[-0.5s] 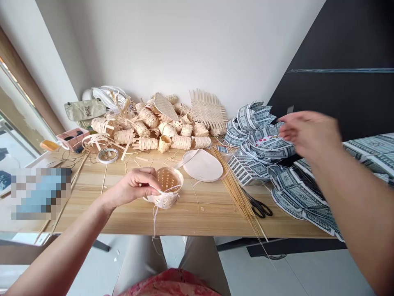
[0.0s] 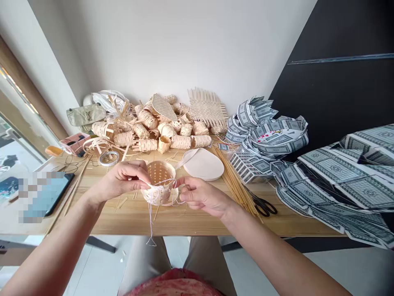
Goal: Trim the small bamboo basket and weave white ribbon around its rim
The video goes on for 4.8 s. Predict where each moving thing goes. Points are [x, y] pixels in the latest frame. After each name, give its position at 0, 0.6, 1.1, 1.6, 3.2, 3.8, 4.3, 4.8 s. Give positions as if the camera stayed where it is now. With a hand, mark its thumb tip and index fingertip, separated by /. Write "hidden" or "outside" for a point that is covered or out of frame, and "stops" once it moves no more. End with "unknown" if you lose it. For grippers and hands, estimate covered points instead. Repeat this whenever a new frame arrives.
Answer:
small woven bamboo basket: [158, 183] [151, 190] [125, 204] [139, 207] [116, 203] [139, 205] [147, 203] [153, 183]
needle with white thread: [180, 187] [203, 152] [203, 151] hidden [200, 157] [179, 188] [182, 167] [176, 179]
white ribbon: [176, 189] [169, 191] [158, 193] [167, 177] [161, 193] [165, 192] stops
left hand: [150, 187]/[152, 189] [146, 191]/[147, 193] [113, 203]/[118, 203] [124, 202]/[128, 204] [104, 199]/[108, 200] [136, 194]/[137, 192] [149, 193]/[148, 193] [150, 202]/[155, 200]
right hand: [177, 197]/[176, 188] [202, 147]/[208, 148] [204, 155]/[204, 151] unknown

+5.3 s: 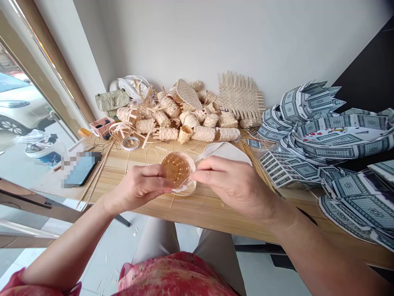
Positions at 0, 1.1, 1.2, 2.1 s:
small woven bamboo basket: [177, 172] [184, 181] [183, 183] [188, 180]
left hand: [172, 189]/[176, 188] [183, 191]/[186, 195] [184, 191]/[187, 195] [190, 190]/[193, 193]
right hand: [204, 172]/[191, 183] [195, 177]/[193, 185] [195, 178]/[195, 186] [192, 180]/[196, 187]

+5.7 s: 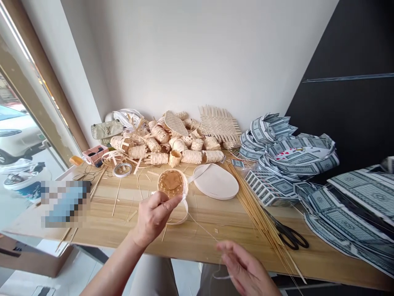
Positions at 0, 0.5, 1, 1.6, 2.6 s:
small woven bamboo basket: [172, 186] [180, 195] [188, 205] [187, 193] [158, 170]
needle with white thread: [218, 243] [189, 198] [204, 214] [197, 195] [215, 200]
white ribbon: [184, 210] [186, 219] [195, 186] [165, 216] [183, 212]
left hand: [170, 202]/[179, 197] [174, 211]/[184, 210] [180, 219]/[188, 223] [175, 186]/[174, 188] [162, 182]/[167, 181]
right hand: [227, 243]/[224, 244] [199, 200]/[197, 209] [205, 214]/[210, 217] [207, 200]/[212, 208] [221, 198]/[227, 210]

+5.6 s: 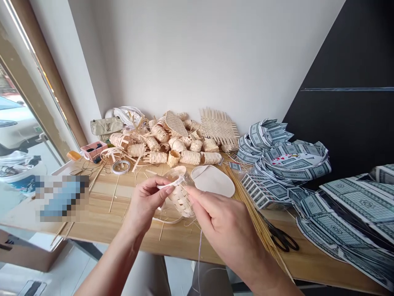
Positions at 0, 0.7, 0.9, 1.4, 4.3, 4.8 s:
small woven bamboo basket: [180, 192] [179, 188] [175, 180] [179, 183] [183, 183] [186, 193]
needle with white thread: [185, 188] [187, 189] [190, 193] [193, 200] [271, 263] hidden
white ribbon: [169, 220] [171, 218] [179, 216] [181, 213] [171, 221] [165, 221]
left hand: [173, 186]/[171, 188] [179, 189]/[178, 191] [181, 192]/[184, 195] [181, 195]/[185, 196] [181, 197]/[183, 198] [185, 205]/[185, 207]
right hand: [196, 194]/[182, 195] [199, 195]/[187, 190] [201, 197]/[190, 201] [200, 201]/[196, 212] [289, 257]/[294, 282] unknown

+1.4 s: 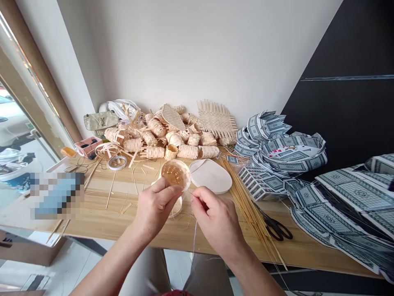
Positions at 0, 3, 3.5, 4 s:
small woven bamboo basket: [175, 178] [180, 178] [182, 188] [204, 211]
needle with white thread: [190, 194] [267, 254] hidden hidden
white ribbon: [178, 208] [168, 217] [162, 216] [194, 177]
left hand: [177, 190]/[182, 191] [178, 192]/[179, 193] [181, 200]/[182, 202] [211, 218]/[209, 223]
right hand: [197, 195]/[193, 207] [285, 248]/[289, 271] unknown

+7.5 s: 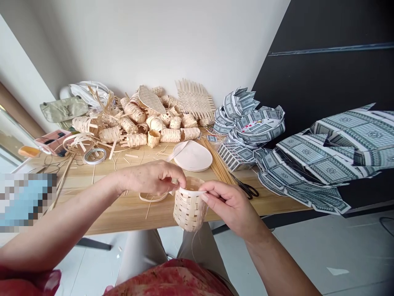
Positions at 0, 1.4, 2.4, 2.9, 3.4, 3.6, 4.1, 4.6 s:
small woven bamboo basket: [190, 205] [184, 184] [174, 185] [175, 186] [173, 187] [173, 184] [171, 173] [166, 175]
needle with white thread: [196, 234] [196, 210] [187, 214] [187, 215] [186, 216] [193, 206] [192, 192] [183, 189]
white ribbon: [156, 197] [159, 198] [165, 168] [165, 169] [164, 170] [159, 173] [150, 166] [146, 167]
left hand: [179, 190]/[183, 197] [193, 186]/[186, 185] [178, 197]/[172, 203] [174, 198]/[177, 202] [176, 199]/[175, 202] [174, 198]/[174, 201] [162, 196]/[170, 196] [160, 197]/[167, 198]
right hand: [201, 193]/[200, 201] [196, 185]/[193, 190] [180, 198]/[176, 197] [180, 197]/[180, 202] [179, 198]/[179, 204] [192, 195]/[185, 188] [209, 184]/[198, 195] [188, 180]/[188, 193]

